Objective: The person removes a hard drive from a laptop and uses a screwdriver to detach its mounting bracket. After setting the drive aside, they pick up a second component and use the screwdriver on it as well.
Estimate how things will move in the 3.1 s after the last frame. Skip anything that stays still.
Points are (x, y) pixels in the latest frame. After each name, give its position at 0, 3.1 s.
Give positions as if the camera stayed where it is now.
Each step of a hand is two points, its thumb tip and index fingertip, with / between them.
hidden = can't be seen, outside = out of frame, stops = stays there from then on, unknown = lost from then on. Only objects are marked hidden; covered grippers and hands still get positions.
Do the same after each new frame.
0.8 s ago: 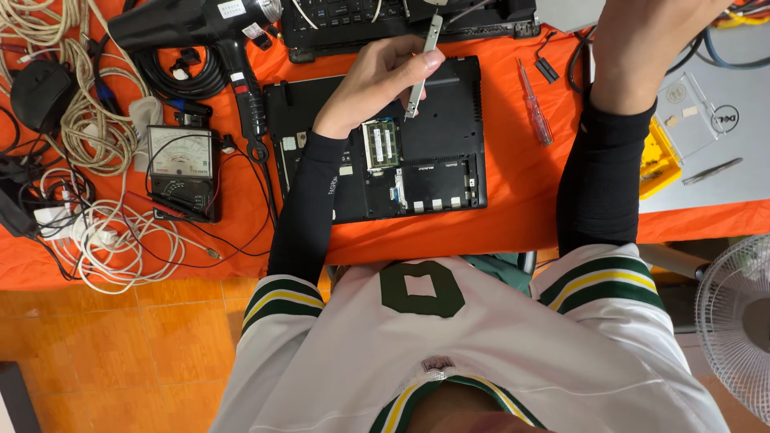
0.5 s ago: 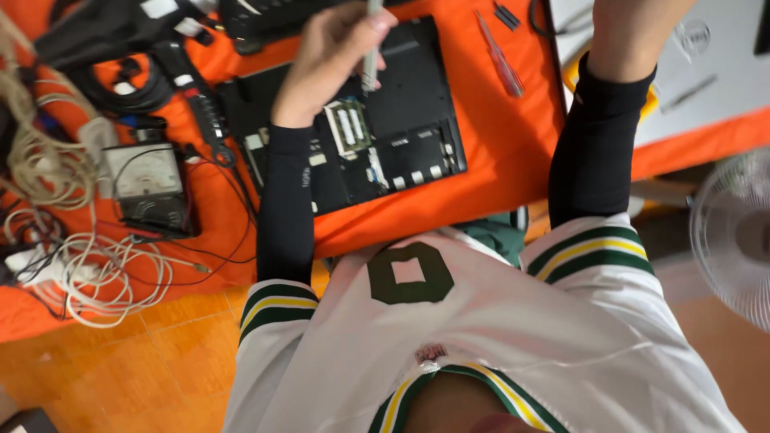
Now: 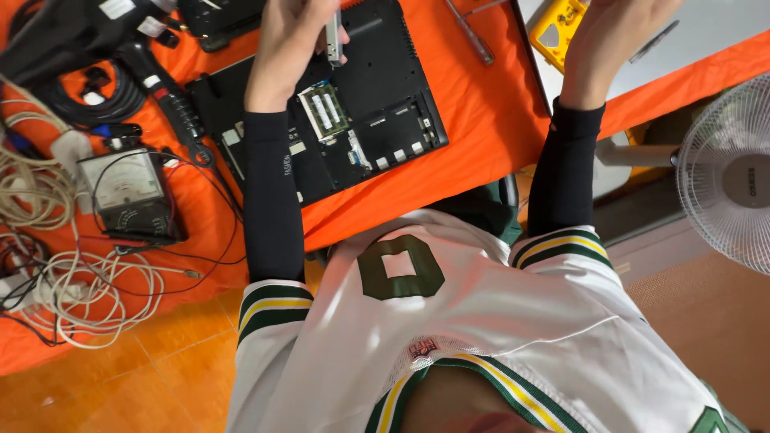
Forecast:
silver hard drive with metal bracket: (333, 29) (314, 47)
left hand: (329, 0)/(338, 11) (289, 25)/(296, 40)
right hand: outside (571, 28)/(576, 37)

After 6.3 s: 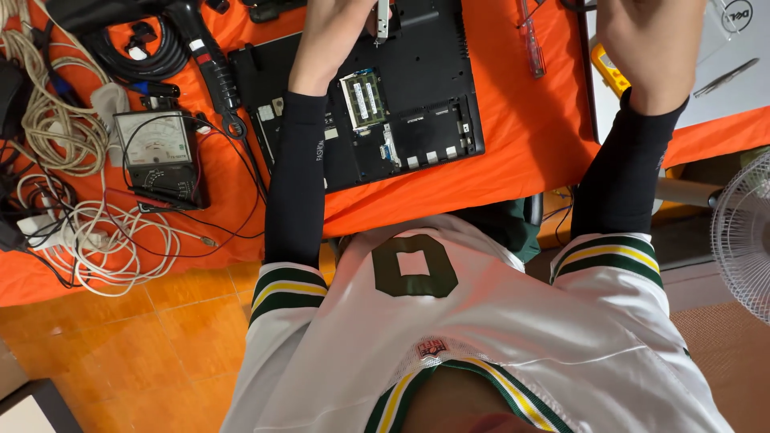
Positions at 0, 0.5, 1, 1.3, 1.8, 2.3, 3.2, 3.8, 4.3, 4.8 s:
left hand: outside/(383, 0) (399, 1)/(390, 1) (394, 14)/(393, 8) (392, 17)/(393, 12) (396, 14)/(395, 9) (398, 15)/(397, 9) (400, 12)/(396, 7) (400, 12)/(396, 13) stops

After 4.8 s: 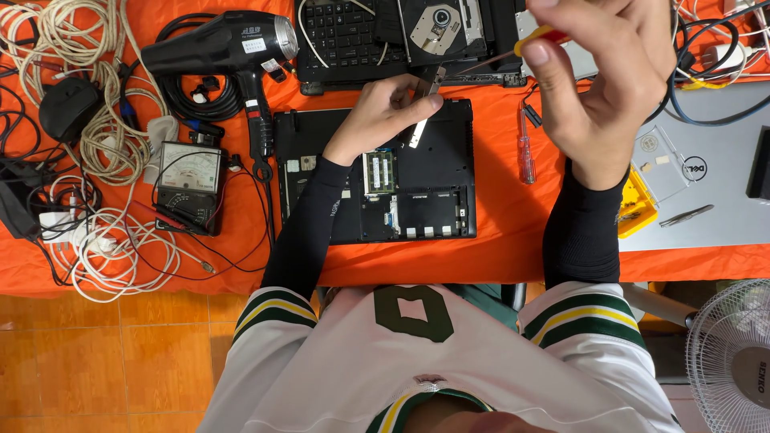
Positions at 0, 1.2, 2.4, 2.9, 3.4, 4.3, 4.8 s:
red and yellow screwdriver: (523, 47) (511, 45) (507, 46) (507, 43) (509, 41) (506, 42) (501, 43)
right hand: (535, 44)/(543, 13) (531, 42)/(527, 23) (532, 47)/(534, 28) (527, 54)/(538, 38) (537, 53)/(540, 37) (530, 62)/(540, 36) (538, 55)/(545, 41)

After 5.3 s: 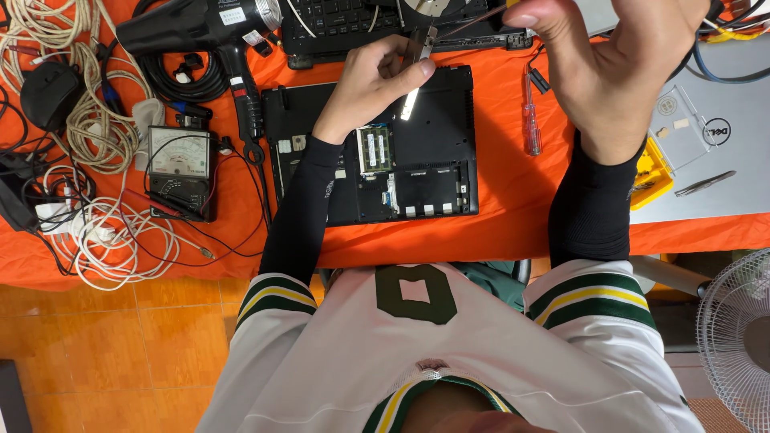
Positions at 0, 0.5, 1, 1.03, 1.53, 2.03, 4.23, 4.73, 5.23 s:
silver hard drive with metal bracket: (417, 73) (418, 75) (418, 76) (418, 76) (416, 67) (413, 68) hidden (448, 84) (453, 66)
red and yellow screwdriver: (500, 8) (507, 11) (512, 12) (512, 12) (499, 18) (474, 72) hidden hidden hidden
left hand: (429, 70)/(422, 67) (430, 71)/(421, 66) (430, 73)/(423, 66) (430, 73)/(423, 66) (426, 67)/(419, 65) (419, 51)/(404, 4) unknown
right hand: (543, 28)/(555, 3) (531, 35)/(548, 11) (531, 40)/(560, 11) (531, 40)/(560, 11) (583, 21)/(611, 5) (451, 102)/(488, 46) unknown

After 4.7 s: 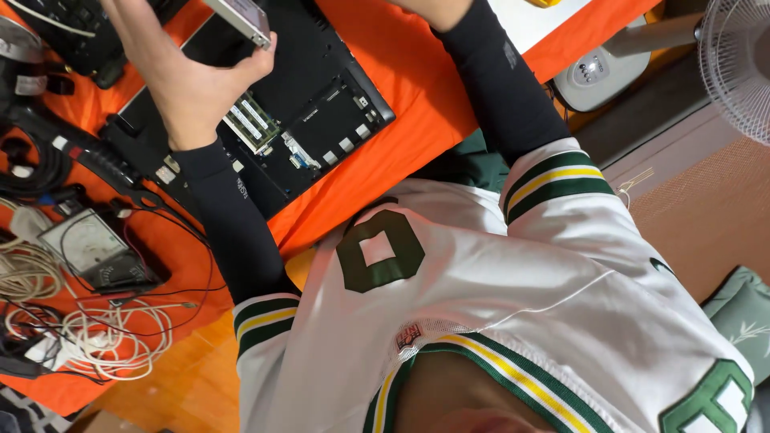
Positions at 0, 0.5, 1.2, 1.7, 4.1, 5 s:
silver hard drive with metal bracket: (238, 14) outside (222, 5) (226, 12) (231, 3) (127, 7)
left hand: (254, 51)/outside (266, 45)/outside (274, 53)/outside (275, 59)/outside (251, 36)/outside (205, 48)/outside

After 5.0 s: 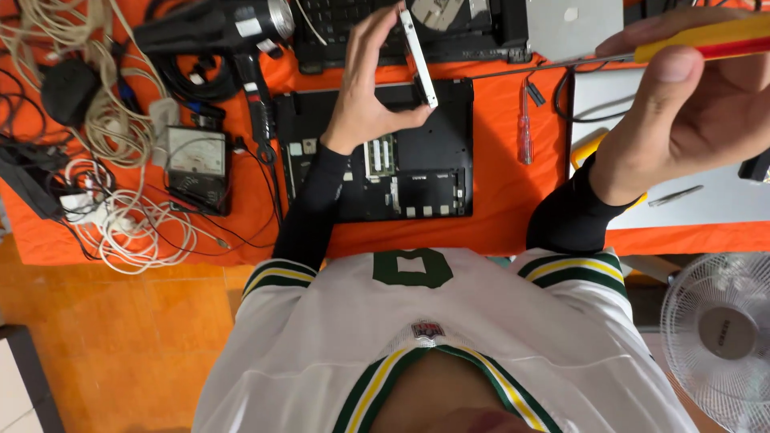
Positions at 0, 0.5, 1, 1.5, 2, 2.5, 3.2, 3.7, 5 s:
silver hard drive with metal bracket: (416, 58) (428, 68) (437, 72) (438, 70) (426, 67) (434, 69) (435, 65) (439, 68) (423, 51)
red and yellow screwdriver: (656, 52) (615, 76) (587, 65) (555, 62) (524, 87) (516, 101) (527, 93) (531, 88) (502, 80)
left hand: (426, 105)/(392, 16) (428, 112)/(396, 26) (427, 112)/(402, 34) (433, 110)/(407, 34) (439, 118)/(410, 24) (444, 120)/(419, 22) (439, 110)/(404, 28) (435, 109)/(405, 35) (439, 100)/(428, 38)
right hand: (653, 43)/outside (627, 58)/(658, 29) (611, 69)/(622, 52) (597, 60)/(638, 43) (509, 88)/(560, 55) (495, 106)/(541, 63) (525, 104)/(562, 61) (504, 110)/(557, 73) (510, 83)/(515, 66)

